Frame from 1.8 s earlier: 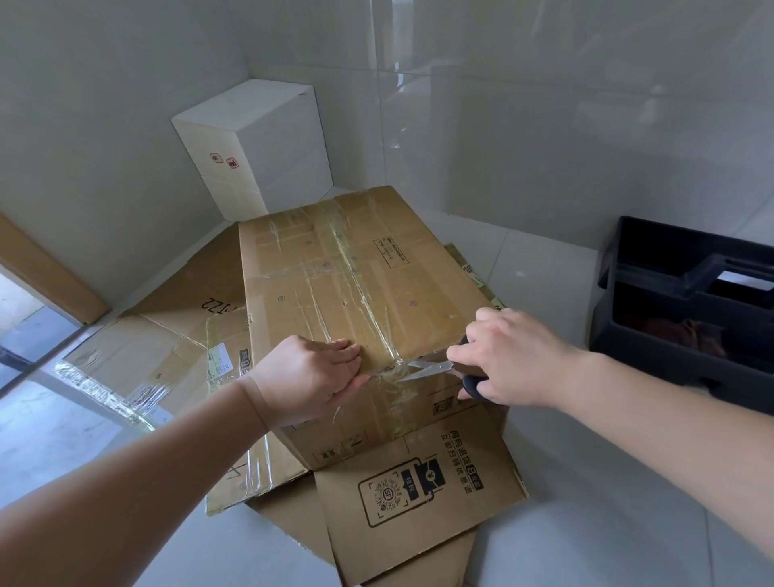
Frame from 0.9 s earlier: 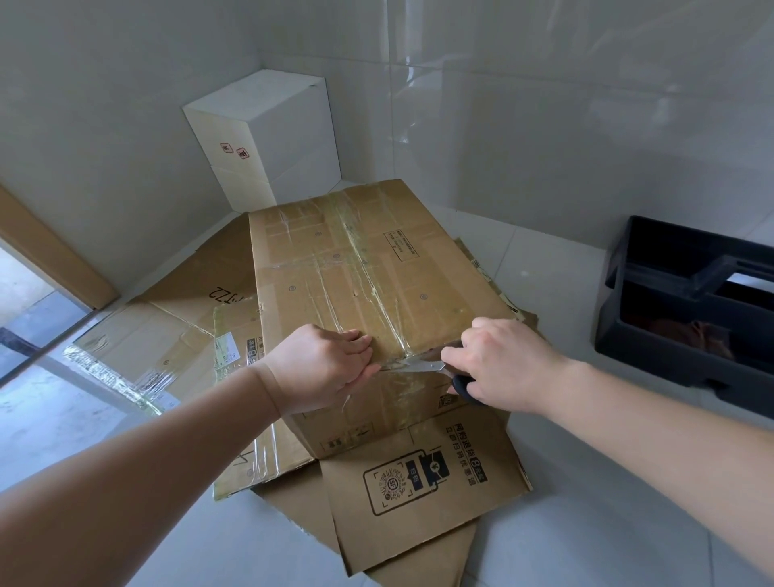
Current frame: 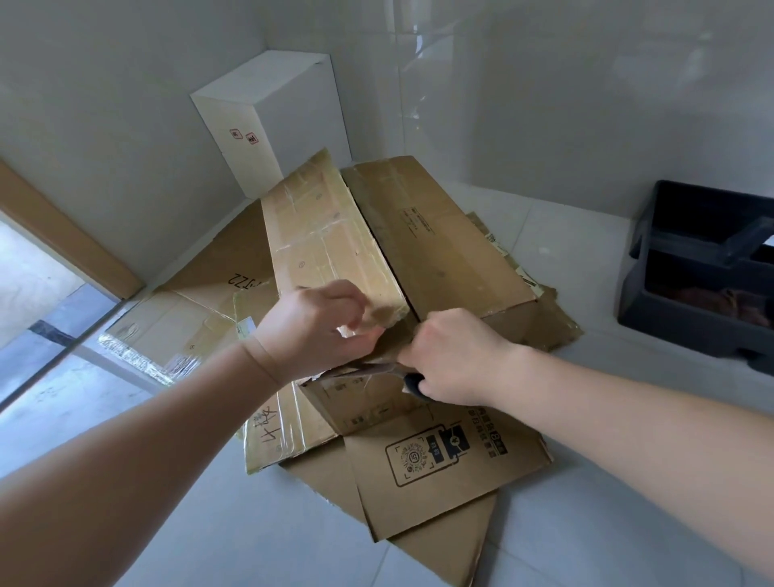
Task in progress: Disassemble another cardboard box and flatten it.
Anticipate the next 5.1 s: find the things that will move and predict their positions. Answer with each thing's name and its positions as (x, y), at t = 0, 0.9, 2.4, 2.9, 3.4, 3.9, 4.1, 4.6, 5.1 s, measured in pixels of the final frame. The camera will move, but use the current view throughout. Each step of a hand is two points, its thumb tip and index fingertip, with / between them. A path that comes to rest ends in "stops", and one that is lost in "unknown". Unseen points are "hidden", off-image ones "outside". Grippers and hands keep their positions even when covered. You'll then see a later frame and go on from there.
brown SF Express cardboard box: (387, 290) (400, 290) (395, 290) (397, 288) (388, 289) (370, 296) (392, 288) (388, 294) (391, 300)
black-handled scissors: (395, 372) (597, 338) (580, 385) (568, 406) (559, 391) stops
left hand: (380, 322)/(346, 332) (453, 318)/(448, 313) (446, 340)/(449, 293) (439, 345)/(444, 289) (395, 307)/(410, 296) (310, 287)/(303, 288) (280, 305)/(262, 276) (291, 310)/(217, 254) (303, 308)/(287, 317)
right hand: (408, 369)/(421, 370) (573, 356)/(574, 332) (594, 395)/(591, 398) (573, 405)/(575, 398) (407, 337)/(411, 264) (435, 262)/(407, 241) (500, 212)/(489, 192) (467, 233)/(492, 172) (471, 238)/(498, 230)

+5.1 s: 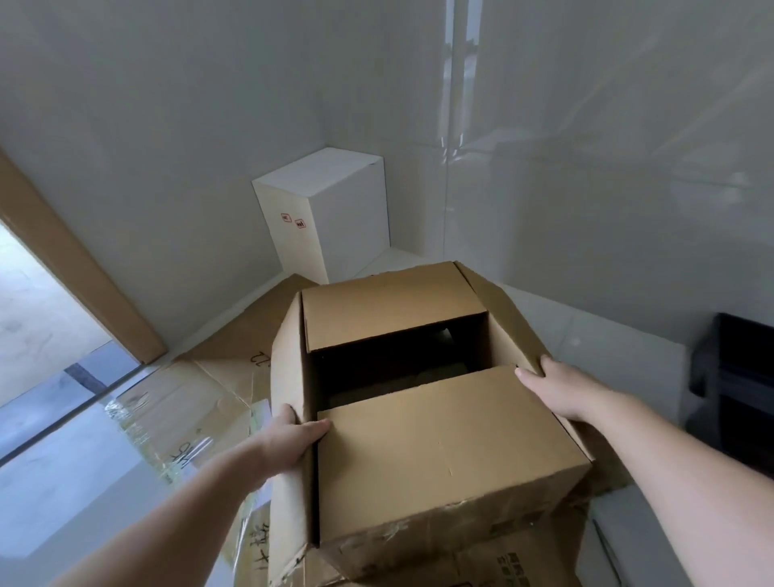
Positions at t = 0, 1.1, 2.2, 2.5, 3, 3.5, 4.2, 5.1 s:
brown SF Express cardboard box: (423, 424) (439, 437) (409, 414) (416, 406) (436, 401) (436, 403) (435, 375) (342, 331)
left hand: (326, 422)/(307, 428) (379, 353)/(375, 339) (356, 291)/(368, 233) (379, 303)/(379, 230) (383, 315)/(382, 258) (360, 311)/(338, 269) (365, 263)/(342, 267) (238, 262)/(265, 295)
right hand: (517, 365)/(545, 355) (457, 348)/(511, 359) outside/(514, 552) outside/(499, 525) outside/(508, 562) (507, 542)/(539, 486) (548, 396)/(587, 410) (408, 191)/(393, 212)

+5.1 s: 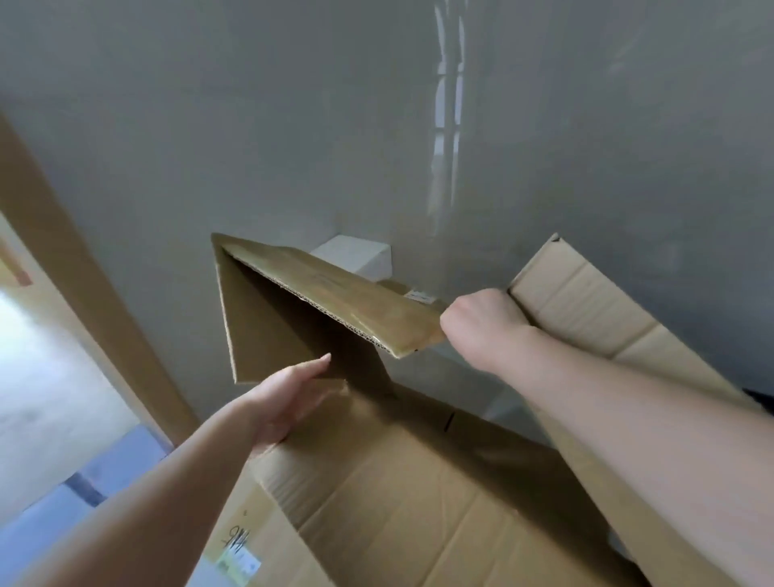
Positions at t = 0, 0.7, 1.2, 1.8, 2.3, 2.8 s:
brown SF Express cardboard box: (423, 424) (338, 492) (388, 487) (413, 502) (396, 515) (386, 529)
left hand: (330, 370)/(346, 393) (238, 557)/(254, 553) (241, 547)/(220, 544) outside outside outside
right hand: (467, 322)/(459, 337) (361, 498)/(363, 487) (307, 534)/(329, 538) outside/(572, 579) (515, 576)/(567, 584) (526, 552)/(568, 517)

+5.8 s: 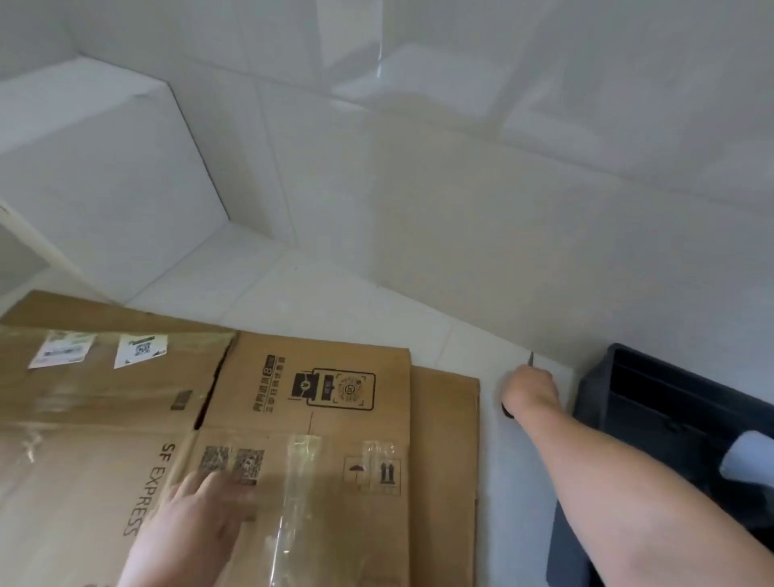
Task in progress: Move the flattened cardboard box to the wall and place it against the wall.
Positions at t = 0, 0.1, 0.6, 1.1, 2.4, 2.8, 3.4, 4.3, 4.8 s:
brown SF Express cardboard box: (181, 460) (181, 460) (187, 494) (167, 529) hidden hidden hidden hidden hidden
black-handled scissors: (520, 385) (520, 385) (502, 418) (502, 418) (502, 418) (502, 418) (502, 418) hidden hidden
large flattened brown carton: (443, 466) (443, 466) (447, 491) (461, 467) outside outside outside hidden hidden
left hand: (242, 502)/(241, 466) (284, 442)/(282, 412) (306, 426)/(299, 400) outside unknown
right hand: (525, 393)/(525, 385) (519, 394)/(519, 380) (403, 383)/(426, 356) (275, 372)/(332, 357) unknown

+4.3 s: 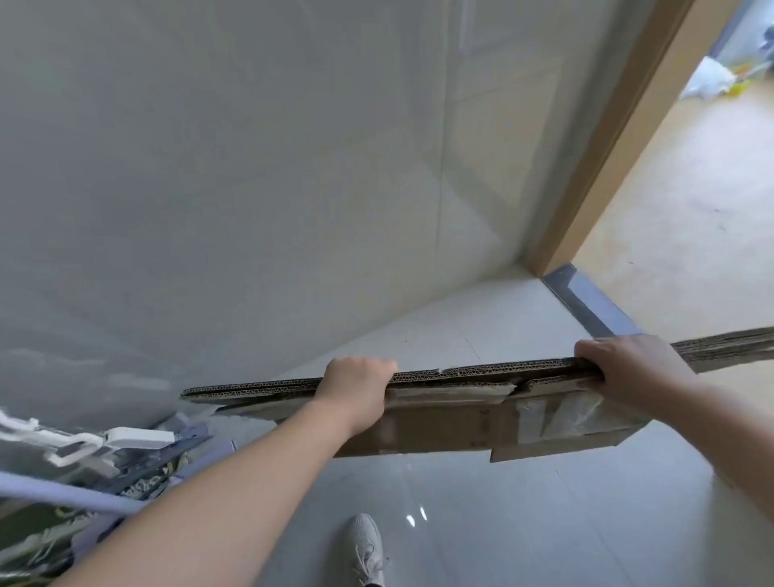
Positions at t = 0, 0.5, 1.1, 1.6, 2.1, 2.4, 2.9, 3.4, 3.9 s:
brown SF Express cardboard box: (484, 418) (343, 317) (315, 308) (311, 309) (305, 306) (312, 314) (309, 310) (313, 318) (313, 318)
large flattened brown carton: (472, 375) (325, 294) (303, 285) (294, 283) (286, 274) stops
left hand: (375, 387)/(382, 383) (268, 322)/(255, 318) (247, 320)/(237, 309) (234, 323)/(225, 311) (224, 323)/(208, 298) (233, 333)/(222, 319) (231, 322)/(220, 322) (233, 331)/(227, 324) (243, 338)/(231, 320)
right hand: (580, 369)/(592, 366) (386, 279)/(388, 270) (342, 279)/(344, 263) (341, 271)/(344, 259) (349, 269)/(341, 241) (353, 270)/(345, 240) (358, 264)/(354, 246) (359, 269)/(358, 256) (363, 275)/(359, 258)

